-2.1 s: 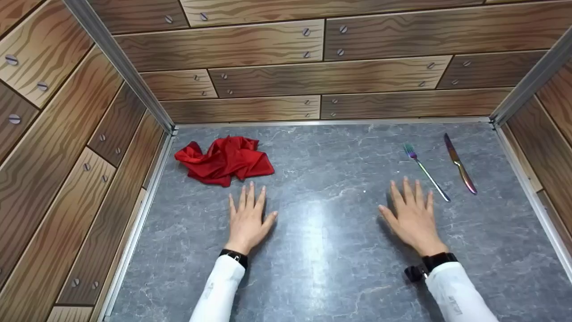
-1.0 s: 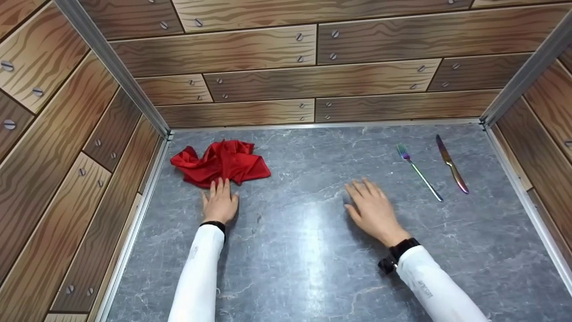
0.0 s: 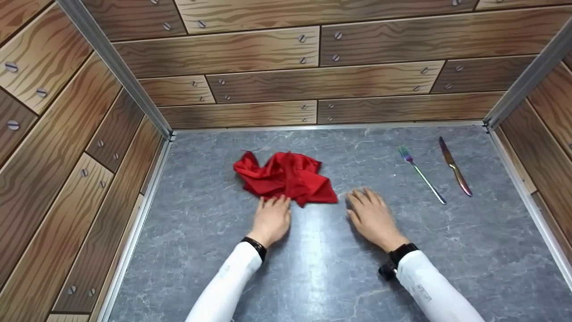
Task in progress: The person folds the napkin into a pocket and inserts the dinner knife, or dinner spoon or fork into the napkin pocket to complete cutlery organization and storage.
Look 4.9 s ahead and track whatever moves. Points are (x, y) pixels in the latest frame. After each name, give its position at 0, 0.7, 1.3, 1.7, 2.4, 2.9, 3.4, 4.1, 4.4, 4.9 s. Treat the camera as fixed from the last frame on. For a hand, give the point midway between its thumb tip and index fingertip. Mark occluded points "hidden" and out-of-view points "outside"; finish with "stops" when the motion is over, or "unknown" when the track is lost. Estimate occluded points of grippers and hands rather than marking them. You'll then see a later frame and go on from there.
red cloth napkin: (286, 177) (318, 194) (318, 191) (320, 195) (324, 207) (326, 211) (322, 205) (314, 195) (317, 192) (312, 184)
left hand: (298, 207) (331, 225) (299, 189) (298, 195) (302, 208) (309, 207) (291, 189) (254, 175) (250, 173) (248, 168)
right hand: (354, 205) (364, 209) (365, 209) (373, 204) (379, 191) (373, 187) (380, 203) (394, 189) (408, 167) (395, 147)

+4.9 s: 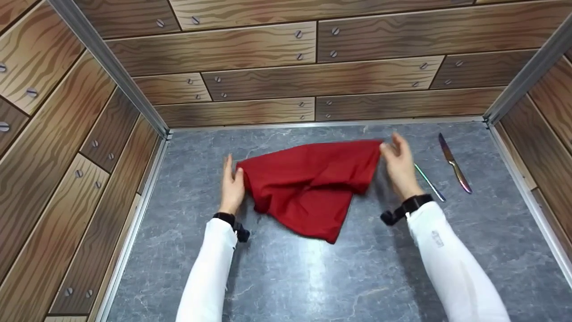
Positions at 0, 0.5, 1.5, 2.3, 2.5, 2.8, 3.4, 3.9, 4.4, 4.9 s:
left hand: (246, 167) (286, 206) (283, 209) (295, 216) (308, 226) (311, 217) (285, 204) (266, 209) (269, 241) (276, 247)
right hand: (394, 145) (360, 205) (354, 190) (344, 206) (339, 207) (337, 203) (351, 198) (379, 198) (394, 222) (388, 223)

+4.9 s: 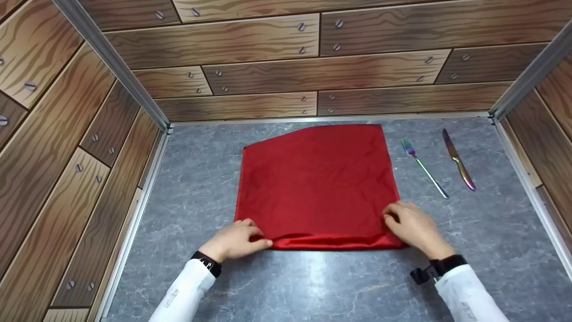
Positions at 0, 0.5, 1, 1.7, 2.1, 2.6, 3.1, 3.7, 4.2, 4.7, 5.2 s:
red cloth napkin: (317, 188) (318, 197) (318, 199) (318, 198) (318, 198) (320, 199) (327, 206) (323, 203) (319, 198) stops
left hand: (277, 243) (272, 254) (269, 208) (250, 159) (259, 162) (275, 164) (303, 201) (285, 170) (276, 172) (278, 176) unknown
right hand: (390, 220) (389, 235) (386, 230) (374, 213) (346, 213) (346, 215) (346, 215) (346, 215) (346, 214) (362, 170) (366, 169)

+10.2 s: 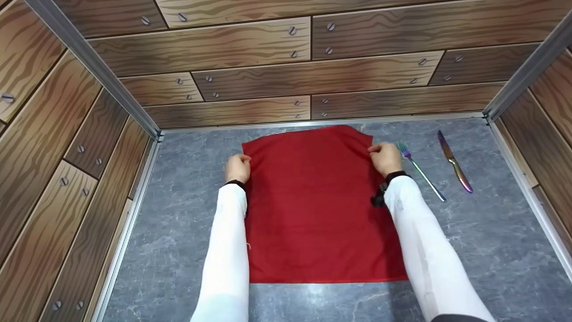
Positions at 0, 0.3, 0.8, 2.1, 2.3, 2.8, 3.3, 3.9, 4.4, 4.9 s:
red cloth napkin: (316, 205) (316, 210) (316, 210) (318, 214) (318, 214) (316, 213) (315, 207) (314, 183) (314, 191) (316, 198)
left hand: (257, 164) (257, 164) (258, 161) (257, 149) (254, 145) (251, 143) (247, 142) (242, 126) (239, 147) (239, 181)
right hand: (377, 157) (380, 154) (376, 158) (379, 148) (381, 141) (387, 131) (391, 125) (394, 118) (397, 135) (405, 166)

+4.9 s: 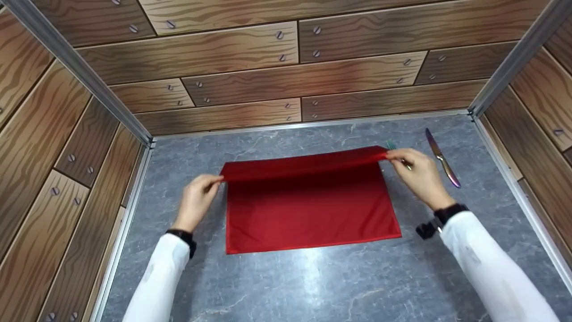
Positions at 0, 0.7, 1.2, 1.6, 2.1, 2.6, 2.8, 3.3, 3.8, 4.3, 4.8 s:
left hand: (232, 185) (241, 237) (244, 251) (246, 253) (246, 251) (245, 249) (245, 246) (256, 230) (306, 186) (308, 185) (282, 182)
right hand: (394, 163) (401, 220) (401, 238) (401, 237) (398, 237) (397, 235) (398, 232) (388, 216) (320, 185) (316, 184) unknown

